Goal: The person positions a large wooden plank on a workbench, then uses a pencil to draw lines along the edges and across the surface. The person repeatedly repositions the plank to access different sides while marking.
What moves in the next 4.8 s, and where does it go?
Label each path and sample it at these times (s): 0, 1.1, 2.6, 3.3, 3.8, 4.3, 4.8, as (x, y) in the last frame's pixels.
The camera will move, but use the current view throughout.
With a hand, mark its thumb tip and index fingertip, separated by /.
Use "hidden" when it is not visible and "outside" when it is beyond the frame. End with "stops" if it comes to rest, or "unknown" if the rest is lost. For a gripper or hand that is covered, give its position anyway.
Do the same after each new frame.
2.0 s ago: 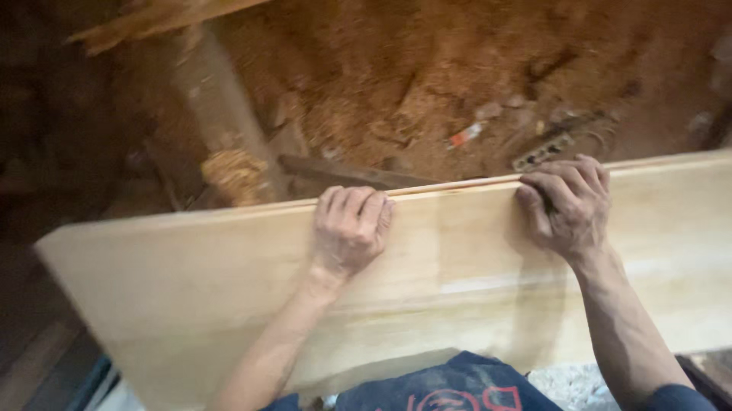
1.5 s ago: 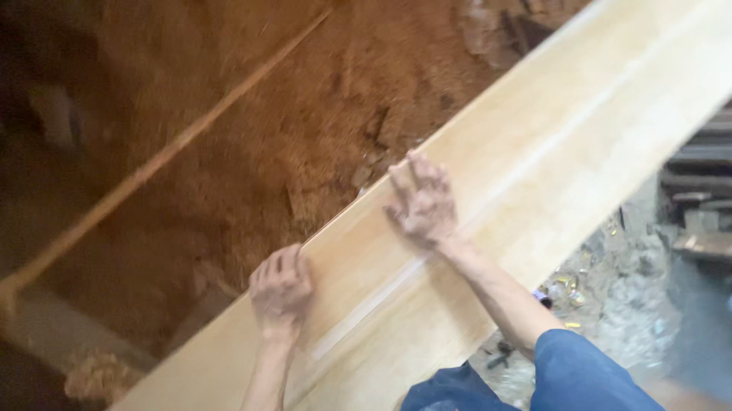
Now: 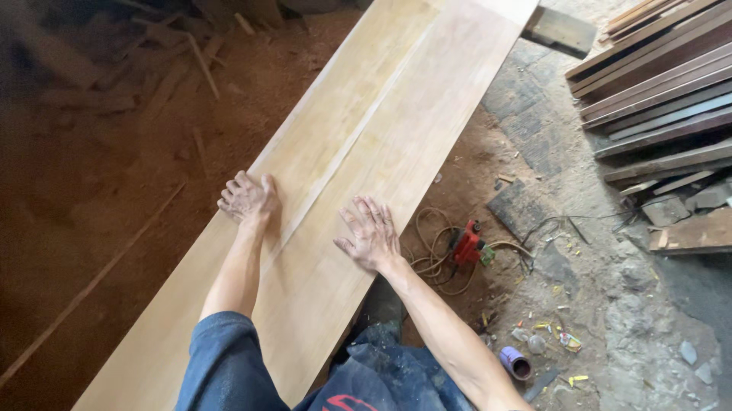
large pale wooden plank: (326, 200) (444, 15) outside outside outside outside outside
left hand: (267, 177)/(239, 174) outside outside outside outside outside outside
right hand: (335, 242)/(343, 209) outside outside outside stops

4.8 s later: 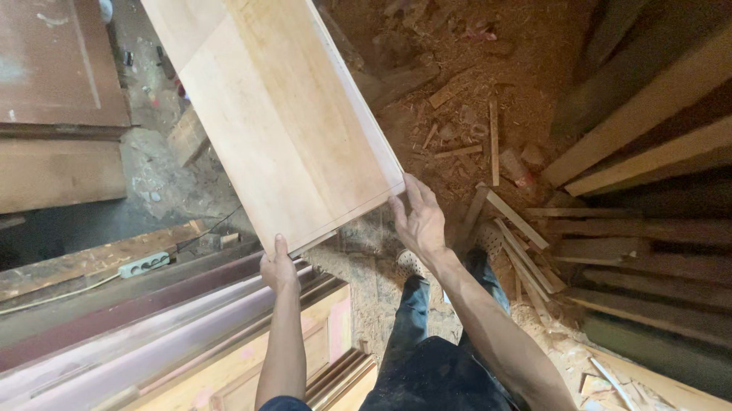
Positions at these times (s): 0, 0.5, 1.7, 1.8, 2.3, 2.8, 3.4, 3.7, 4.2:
large pale wooden plank: (269, 103) (270, 95) (267, 86) (260, 84) (265, 106) (260, 83) (254, 58) (223, 19) (317, 162)
left hand: (279, 234)/(275, 247) (279, 233)/(283, 251) (283, 232)/(283, 244) (287, 236)/(283, 247) (286, 243)/(288, 248) (278, 241)/(280, 244) (280, 243)/(281, 249) (280, 244)/(281, 251) (364, 286)/(361, 280)
right hand: (392, 197)/(406, 172) (391, 203)/(408, 172) (390, 212)/(412, 171) (389, 217)/(411, 174) (396, 192)/(409, 174) (389, 187)/(409, 171) (386, 188)/(406, 171) (387, 203)/(410, 176) (392, 300)/(400, 292)

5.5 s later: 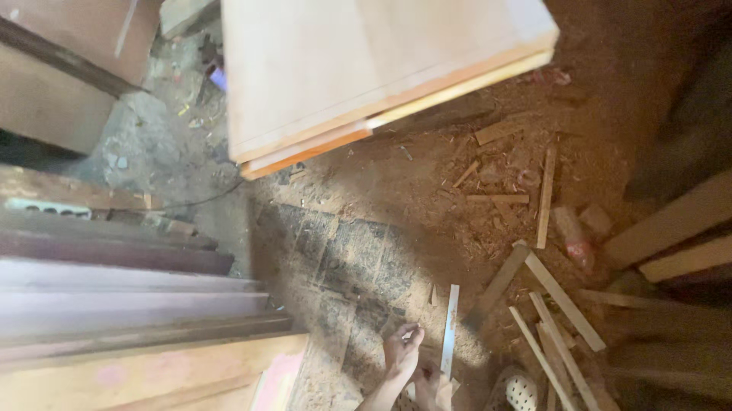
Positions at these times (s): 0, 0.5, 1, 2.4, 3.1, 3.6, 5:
left hand: (420, 331)/(418, 327) (350, 374)/(352, 371) (344, 397)/(345, 395) (224, 314)/(234, 316) (160, 190)/(169, 196) (131, 141)/(139, 158) (103, 8)/(113, 21)
right hand: (415, 360)/(419, 358) (384, 391)/(394, 383) (387, 396)/(396, 390) (245, 154)/(273, 105) (246, 29)/outside outside outside

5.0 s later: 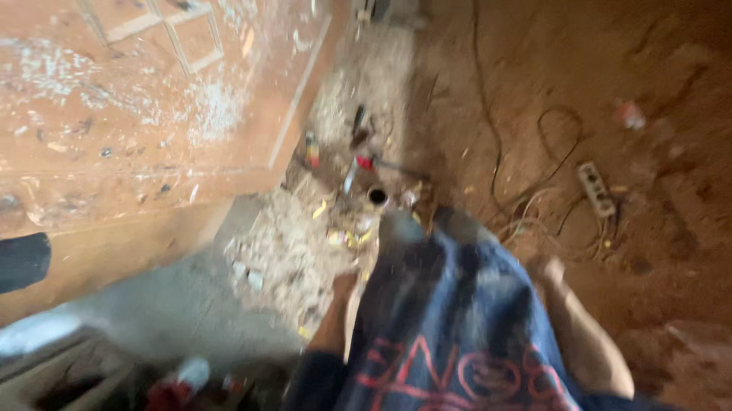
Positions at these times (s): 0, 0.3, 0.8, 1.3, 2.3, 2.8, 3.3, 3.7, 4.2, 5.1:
dark marking pencil: hidden hidden outside outside outside outside (598, 88) (650, 151) (609, 347) outside
left hand: (356, 258)/(357, 262) (346, 120)/(361, 135) outside (374, 12)/(385, 21) outside outside outside outside (728, 397)/outside outside
right hand: (521, 256)/(523, 257) (527, 97)/(524, 99) outside/(414, 2) (372, 8)/(377, 15) outside outside/(609, 8) (602, 94)/(591, 97) (644, 160)/(631, 161) (599, 346)/(592, 341) outside

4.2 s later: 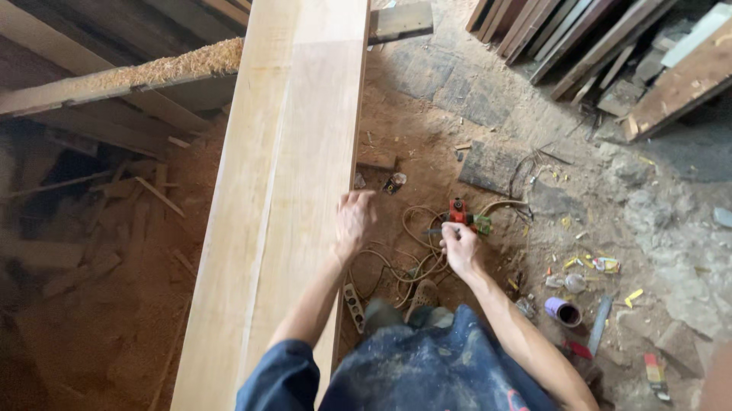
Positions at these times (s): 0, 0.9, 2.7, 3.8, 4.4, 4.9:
dark marking pencil: (441, 231) outside hidden outside stops
left hand: (371, 205)/(373, 194) (365, 16)/outside (363, 6)/outside stops
right hand: (445, 229)/(443, 228) outside outside outside stops

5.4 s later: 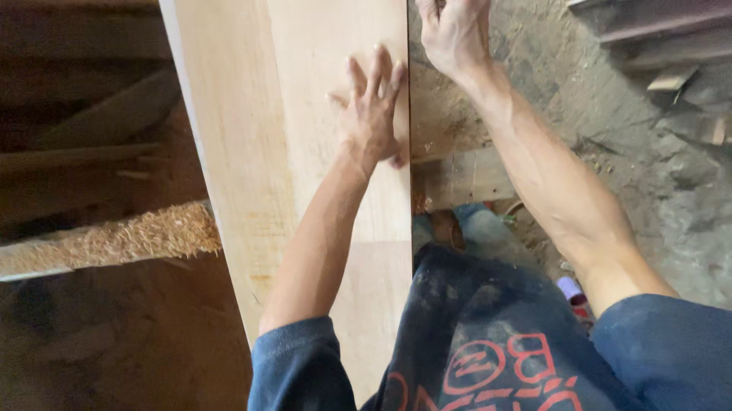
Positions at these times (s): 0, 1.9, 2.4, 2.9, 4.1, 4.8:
dark marking pencil: hidden (427, 300) (433, 334) outside hidden outside
left hand: (397, 166)/(401, 61) (406, 356)/(407, 295) (405, 349)/(402, 297) (405, 367)/(393, 327) outside outside
right hand: outside/(426, 2) (422, 296)/(425, 301) (427, 334)/(430, 336) outside outside outside

